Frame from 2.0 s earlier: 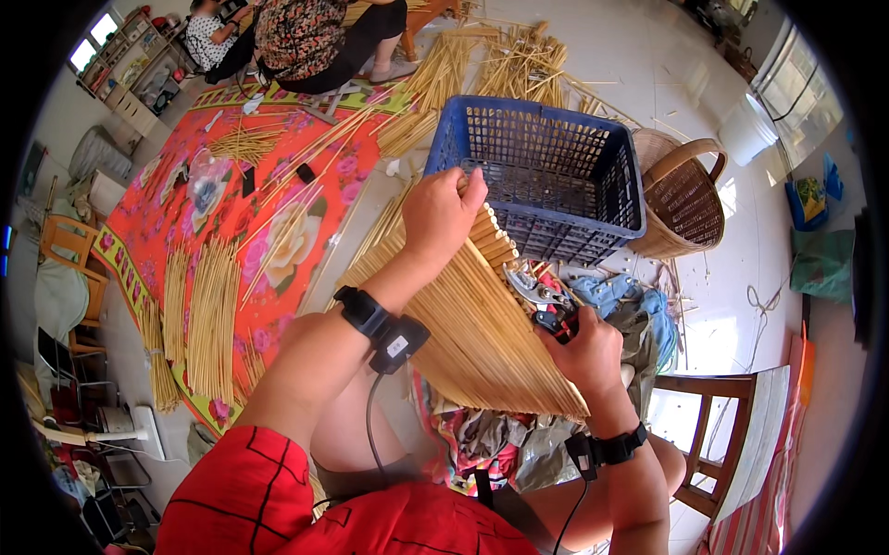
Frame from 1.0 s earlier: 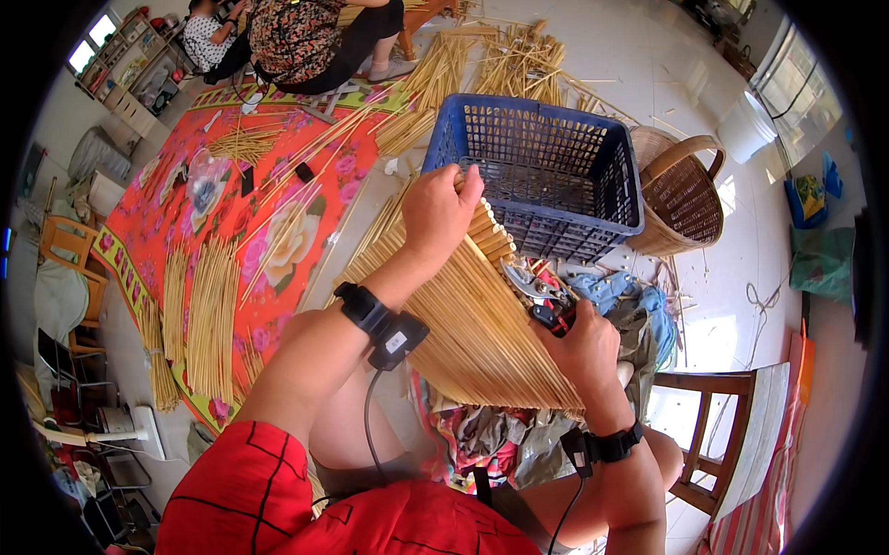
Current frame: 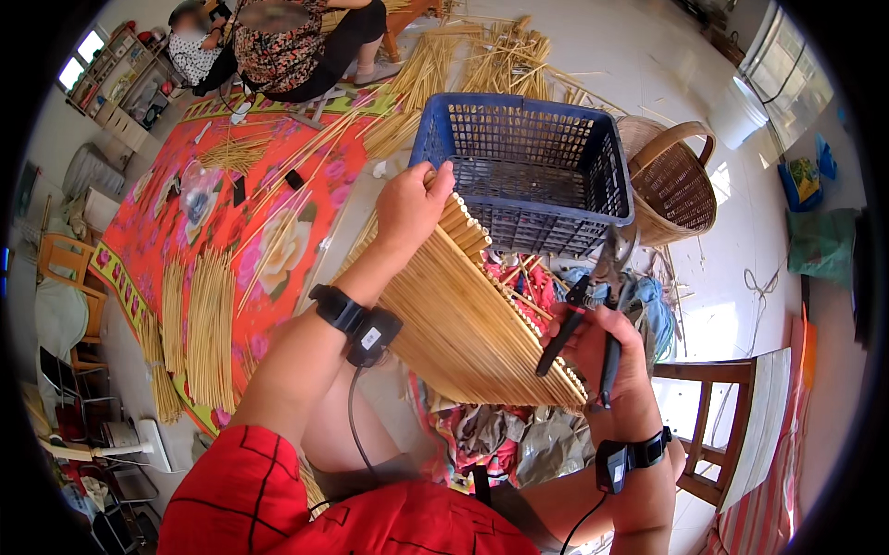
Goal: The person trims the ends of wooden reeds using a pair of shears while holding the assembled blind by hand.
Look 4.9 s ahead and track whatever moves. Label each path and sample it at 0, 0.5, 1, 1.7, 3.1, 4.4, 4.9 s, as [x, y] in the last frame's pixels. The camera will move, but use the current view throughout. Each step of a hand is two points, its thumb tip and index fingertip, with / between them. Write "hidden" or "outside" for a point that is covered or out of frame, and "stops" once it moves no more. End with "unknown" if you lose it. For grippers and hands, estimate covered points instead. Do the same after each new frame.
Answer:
pruning shears with black and red handles: [599, 289] [526, 241] [517, 230] [581, 269] [530, 302] [526, 301] [546, 295]
left hand: [450, 164]/[436, 184] [505, 212]/[488, 215] [497, 197]/[486, 216] [472, 173]/[452, 198] [465, 162]/[445, 187] [460, 162]/[439, 188] [456, 163]/[436, 188]
right hand: [600, 308]/[559, 309] [515, 278]/[562, 254] [504, 284]/[561, 219] [571, 317]/[587, 280] [525, 332]/[560, 307] [531, 334]/[565, 310] [535, 327]/[565, 315]

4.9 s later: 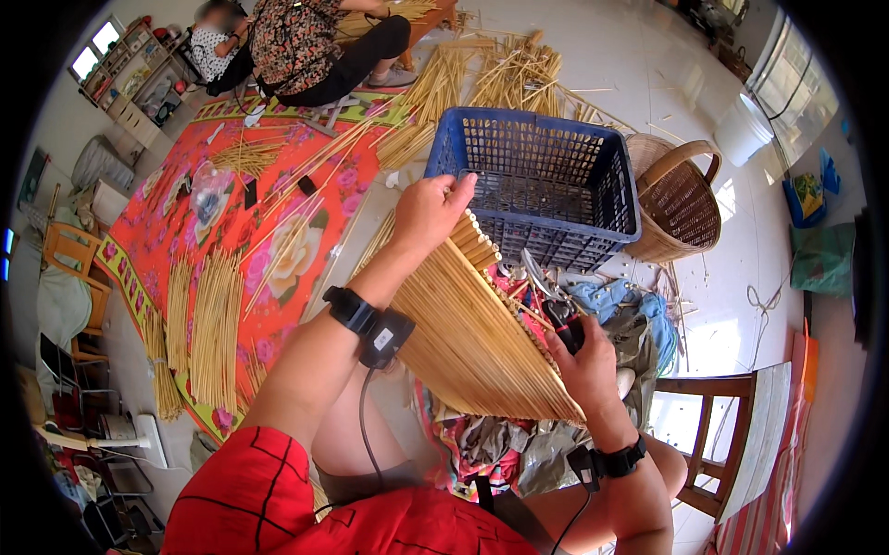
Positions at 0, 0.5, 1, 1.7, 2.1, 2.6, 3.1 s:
pruning shears with black and red handles: [556, 308] [540, 310] [537, 307] [542, 318] [533, 308] [532, 305] [537, 319]

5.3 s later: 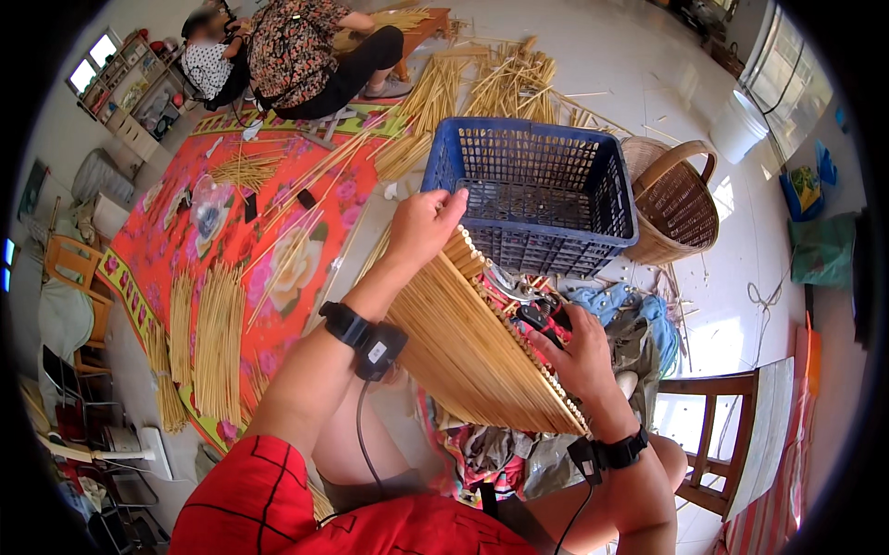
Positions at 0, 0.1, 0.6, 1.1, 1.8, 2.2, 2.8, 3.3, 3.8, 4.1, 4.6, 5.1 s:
assembled wooden reed blind: [464, 341] [462, 341] [461, 341] [460, 338] [480, 354] [480, 357] [468, 346] [467, 345] [468, 340] [465, 337] [467, 340] [460, 343]
pruning shears with black and red handles: [533, 307] [530, 305] [530, 304] [530, 323] [552, 268] [568, 260] [535, 320] [531, 316] [530, 311] [531, 316] [530, 311] [526, 307]
left hand: [464, 193]/[447, 215] [465, 193]/[448, 214] [462, 192]/[447, 215] [459, 192]/[446, 211] [519, 229]/[492, 244] [504, 222]/[483, 239] [468, 202]/[452, 224] [467, 199]/[452, 222] [462, 193]/[455, 212] stops
right hand: [530, 336]/[563, 310] [528, 334]/[559, 308] [526, 330]/[557, 307] [530, 344]/[560, 317] [522, 314]/[535, 291] [534, 298]/[537, 292] [538, 357]/[564, 319] [535, 351]/[559, 316] [542, 342]/[559, 322] [540, 347]/[559, 323] [535, 341]/[559, 309] [534, 337]/[557, 308]

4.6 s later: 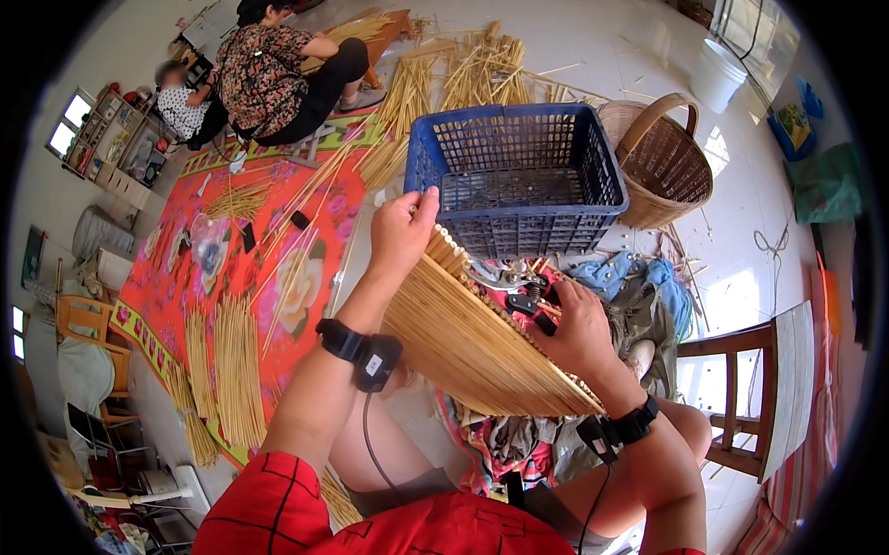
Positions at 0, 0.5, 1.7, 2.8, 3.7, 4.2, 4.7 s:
pruning shears with black and red handles: [525, 294] [519, 291] [522, 301] [524, 292] [520, 292] [528, 240] [519, 231]
left hand: [433, 189]/[427, 215] [432, 190]/[427, 213] [439, 189]/[433, 213] [435, 186]/[430, 209] [440, 187]/[436, 211] [472, 191]/[460, 218] [484, 196]/[467, 221]
right hand: [534, 324]/[554, 288] [533, 320]/[551, 287] [547, 327]/[556, 283] [529, 324]/[552, 290] [529, 323]/[549, 303] [500, 286]/[515, 265] [501, 281]/[509, 262]

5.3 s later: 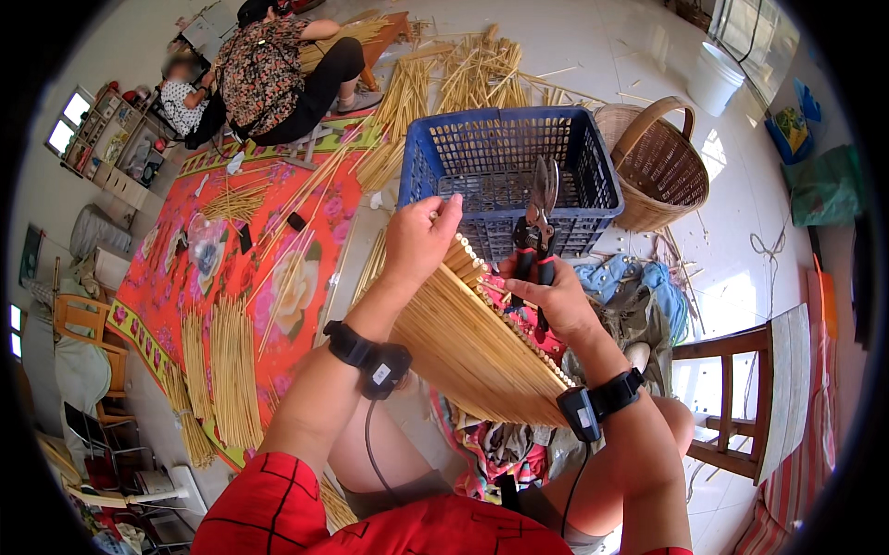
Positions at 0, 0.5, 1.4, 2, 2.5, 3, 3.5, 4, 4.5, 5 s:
pruning shears with black and red handles: [535, 239] [531, 235] [541, 287] [524, 309] [521, 306] [528, 299] [520, 304] [514, 307] [508, 318] [523, 308]
left hand: [458, 197]/[448, 220] [474, 199]/[461, 224] [445, 195]/[436, 219] [444, 192]/[437, 217] [440, 192]/[436, 216] [436, 191]/[429, 216] [437, 193]/[428, 218] [435, 197]/[428, 220] [443, 203]/[433, 225] [432, 191]/[427, 214]
right hand: [507, 285]/[509, 267] [499, 280]/[504, 263] [531, 312]/[559, 301] [519, 334]/[552, 305] [515, 331]/[553, 299] [525, 327]/[558, 306] [517, 324]/[546, 298] [513, 325]/[531, 335] [500, 339]/[530, 337] [519, 337]/[553, 307]

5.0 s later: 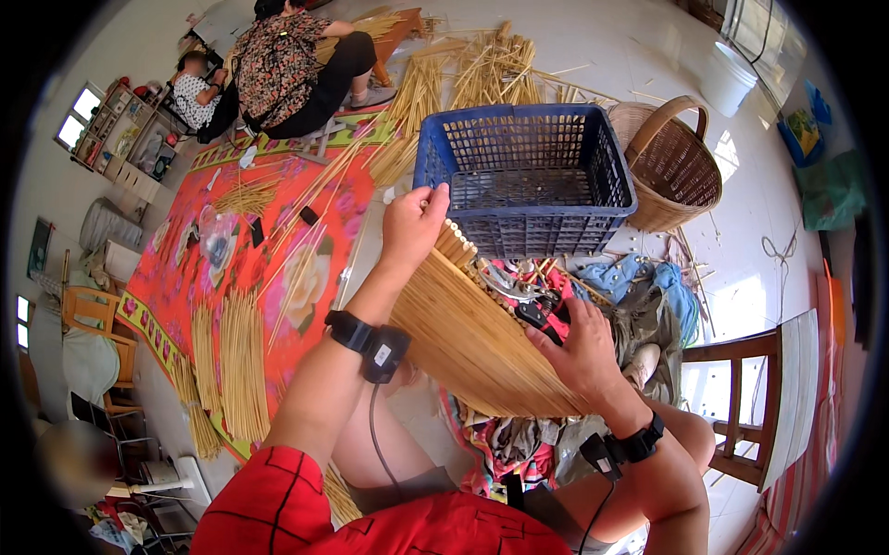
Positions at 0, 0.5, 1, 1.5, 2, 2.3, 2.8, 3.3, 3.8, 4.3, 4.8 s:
pruning shears with black and red handles: [533, 304] [550, 306] [567, 329] [532, 295] [534, 295] [534, 292] [531, 291] [529, 290] [544, 295] [530, 294] [529, 295]
right hand: [529, 333]/[564, 303] [549, 333]/[573, 312] [558, 353]/[568, 330] [530, 326]/[563, 295] [532, 319]/[561, 294] [530, 317]/[561, 290] [528, 315]/[559, 289] [530, 311]/[557, 297] [540, 318]/[569, 295] [526, 321]/[555, 290] [529, 317]/[554, 299]

